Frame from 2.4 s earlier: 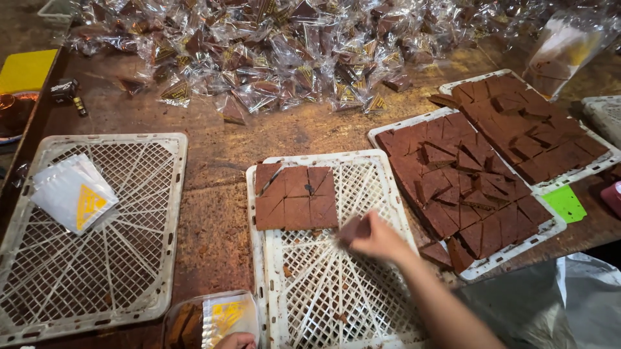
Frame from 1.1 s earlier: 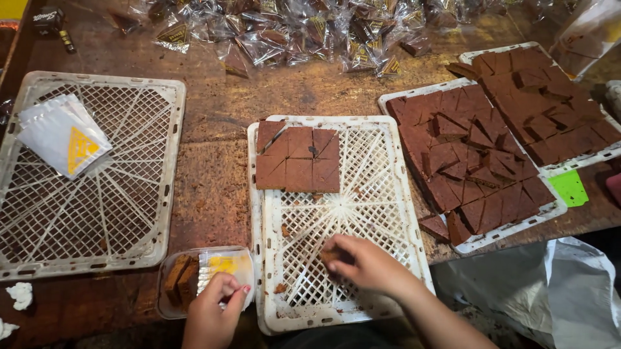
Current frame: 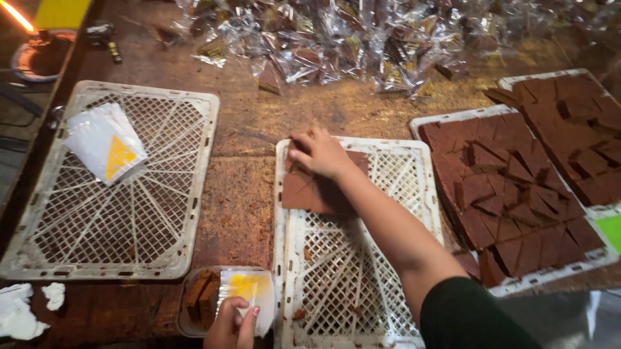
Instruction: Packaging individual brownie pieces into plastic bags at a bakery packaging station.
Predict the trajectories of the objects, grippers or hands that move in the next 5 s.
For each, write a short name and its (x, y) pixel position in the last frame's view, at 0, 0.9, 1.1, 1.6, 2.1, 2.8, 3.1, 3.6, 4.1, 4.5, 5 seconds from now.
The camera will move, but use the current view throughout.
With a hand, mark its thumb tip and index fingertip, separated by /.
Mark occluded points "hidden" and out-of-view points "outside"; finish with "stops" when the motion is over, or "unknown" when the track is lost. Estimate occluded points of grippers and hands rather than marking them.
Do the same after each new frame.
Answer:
brownie wedge: (296, 152) (295, 286) (324, 278) hidden hidden hidden hidden hidden hidden hidden hidden
brownie wedge: hidden (338, 225) (338, 225) (331, 228) (290, 288) hidden hidden hidden hidden hidden hidden
brownie wedge: hidden (400, 208) (400, 208) (400, 208) (400, 208) (400, 208) (377, 212) (359, 275) hidden hidden hidden
brownie wedge: hidden (384, 213) (384, 213) (384, 213) (384, 213) (384, 213) (384, 213) (384, 213) (375, 195) (388, 224) (304, 319)
left hand: (255, 309)/(249, 311) (284, 306)/(292, 266) (321, 332)/(344, 310) (261, 322)/(271, 308) (275, 307)/(276, 267) (273, 320)/(273, 319) (267, 324)/(278, 295) (307, 321)/(309, 313) (279, 323)/(257, 305) (267, 297)/(255, 283) (287, 308)/(297, 274)
right hand: (291, 152)/(291, 134) (330, 314)/(295, 293) (329, 284)/(315, 269) (330, 247)/(325, 206) (314, 303)/(289, 284) (396, 209)/(414, 201) (391, 220)/(390, 207) (355, 273)/(339, 241) (378, 199)/(386, 190) (404, 225)/(407, 215) (318, 320)/(297, 302)

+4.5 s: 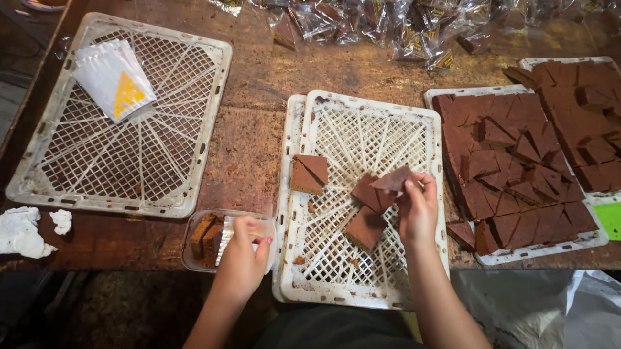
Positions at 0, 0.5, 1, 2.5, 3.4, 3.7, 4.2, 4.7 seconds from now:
brownie wedge: (393, 180) (305, 250) hidden hidden hidden hidden hidden hidden
brownie wedge: (366, 222) (366, 222) (366, 222) (366, 222) (366, 222) (372, 214) (346, 223) (312, 234)
left hand: (266, 241)/(256, 227) (287, 246)/(300, 216) (265, 264)/(268, 260) (263, 265)/(269, 260) (276, 268)/(267, 272) (273, 266)/(277, 262) (318, 284)/(345, 256) (323, 298)/(350, 271)
right hand: (407, 186)/(411, 177) (316, 259)/(298, 239) (394, 184)/(386, 180) (356, 201)/(360, 176) (372, 205)/(377, 176) (371, 222)/(373, 215) (314, 278)/(290, 258) (332, 244)/(332, 235)

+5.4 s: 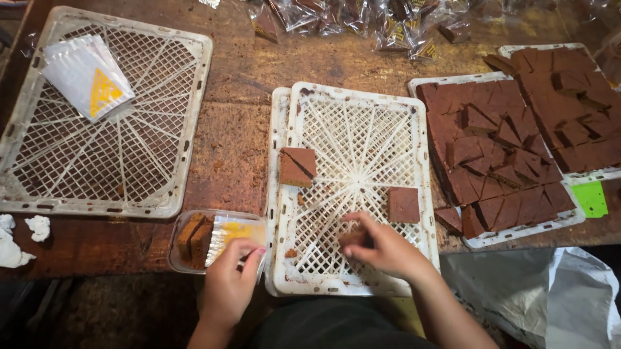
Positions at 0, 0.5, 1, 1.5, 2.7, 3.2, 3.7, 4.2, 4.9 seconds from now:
brownie wedge: (355, 238) (311, 235) hidden hidden hidden hidden hidden hidden hidden
brownie wedge: (304, 160) (304, 160) (294, 167) (264, 219) hidden hidden hidden hidden hidden
brownie wedge: (292, 173) (292, 173) (292, 173) (292, 173) (280, 234) hidden hidden hidden hidden
brownie wedge: (408, 200) (408, 200) (408, 200) (408, 200) (408, 200) (408, 200) (400, 183) (307, 235) hidden
clear bag with yellow label: hidden hidden hidden hidden hidden hidden (239, 237) (247, 211) hidden
left hand: (261, 254)/(260, 248) (293, 267)/(311, 247) (244, 259)/(250, 252) (275, 260)/(297, 226) (269, 258)/(275, 215) (247, 272)/(260, 260) (267, 262)/(273, 251) (290, 262)/(307, 219) (253, 278)/(264, 267)
right hand: (347, 253)/(340, 224) (326, 238)/(299, 229) (301, 178)/(305, 169) (286, 238)/(289, 230) (301, 249)/(295, 250) (414, 201)/(416, 162) (397, 194)/(407, 183) (320, 244)/(299, 208) (403, 186)/(434, 142)

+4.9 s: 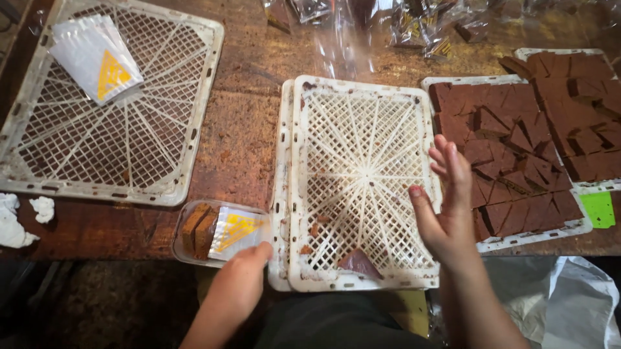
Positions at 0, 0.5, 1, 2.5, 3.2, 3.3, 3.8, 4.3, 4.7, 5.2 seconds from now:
white plastic lattice tray: (365, 174) (365, 174) (365, 174) (365, 174) (380, 166) (376, 167) (356, 181) stops
brownie wedge: (359, 264) (380, 209) (305, 255) hidden hidden hidden hidden hidden hidden hidden
left hand: (256, 273)/(267, 262) (272, 262)/(265, 265) (283, 267)/(300, 234) (257, 247)/(265, 234) (258, 245)/(267, 231) (258, 244)/(266, 230) (271, 238)/(264, 218) (278, 243)/(263, 218) (281, 241)/(265, 206) (385, 244)/(384, 206)
right hand: (415, 188)/(452, 146) (371, 220)/(371, 202) (300, 267)/(299, 252) (484, 202)/(486, 194) (451, 214)/(451, 203) (450, 216)/(448, 207) (432, 235)/(430, 226) (520, 256)/(518, 253) (520, 266)/(511, 260) (486, 253)/(500, 255)

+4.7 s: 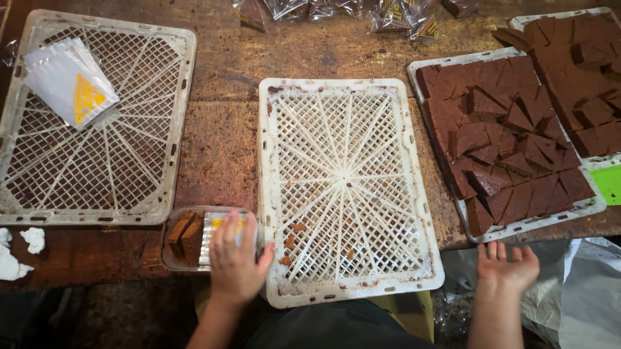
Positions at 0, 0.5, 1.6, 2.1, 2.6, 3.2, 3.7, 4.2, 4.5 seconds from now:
white tray of cut brownies: (502, 142) (502, 142) (488, 127) (393, 147) (373, 154) (337, 181) stops
brownie wedge: (478, 217) (478, 217) hidden hidden (327, 222) (286, 259) (270, 270) (296, 246) (313, 243)
brownie wedge: hidden hidden hidden hidden (345, 179) (298, 218) stops
left hand: (271, 249)/(249, 215) (376, 245)/(370, 206) (373, 248)/(367, 209) (362, 260)/(372, 233) (311, 300)/(310, 266) (292, 299)/(285, 280) (221, 312)/(205, 296) (236, 327)/outside (245, 256)/(252, 244)
right hand: (525, 255)/(517, 248) (490, 242)/(505, 243) (502, 201)/(511, 211) (374, 235)/(374, 233) (349, 244)/(334, 257) (300, 300)/(283, 324) (296, 287)/(267, 278) (302, 260)/(299, 237) (314, 245)/(314, 232)

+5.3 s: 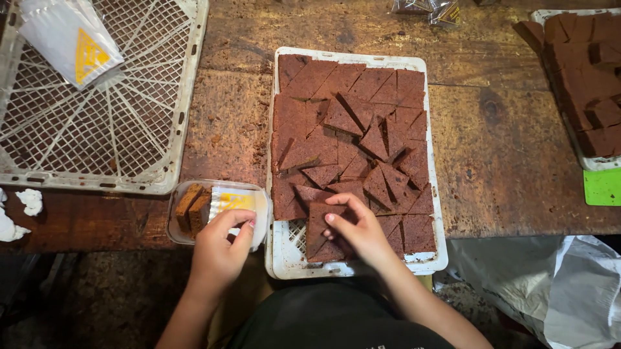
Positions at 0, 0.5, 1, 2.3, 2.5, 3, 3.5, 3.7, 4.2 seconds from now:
brownie wedge: (325, 215) (317, 226) hidden hidden hidden hidden hidden hidden hidden
brownie wedge: (310, 195) (310, 195) (317, 179) hidden hidden hidden hidden hidden hidden
brownie wedge: (347, 189) (347, 189) hidden (299, 223) (291, 213) hidden hidden hidden hidden
brownie wedge: (321, 174) (321, 174) (321, 174) (321, 174) (321, 174) (319, 176) (288, 204) (326, 141) hidden
clear bag with yellow label: hidden hidden hidden hidden hidden (238, 212) (276, 196) (324, 148) hidden
left hand: (248, 226)/(257, 218) (290, 243)/(295, 230) (251, 233)/(259, 219) (280, 233)/(293, 196) (312, 256)/(330, 233) (259, 235)/(261, 230) (290, 250)/(314, 223) (276, 238)/(277, 220) (252, 234)/(257, 224)
right hand: (329, 218)/(329, 206) (347, 217)/(323, 195) (326, 194)/(329, 188) (317, 248)/(306, 231) (317, 232)/(325, 201) (327, 196)/(313, 166) (302, 224)/(304, 206) (342, 187)/(326, 157) (292, 204)/(296, 195)

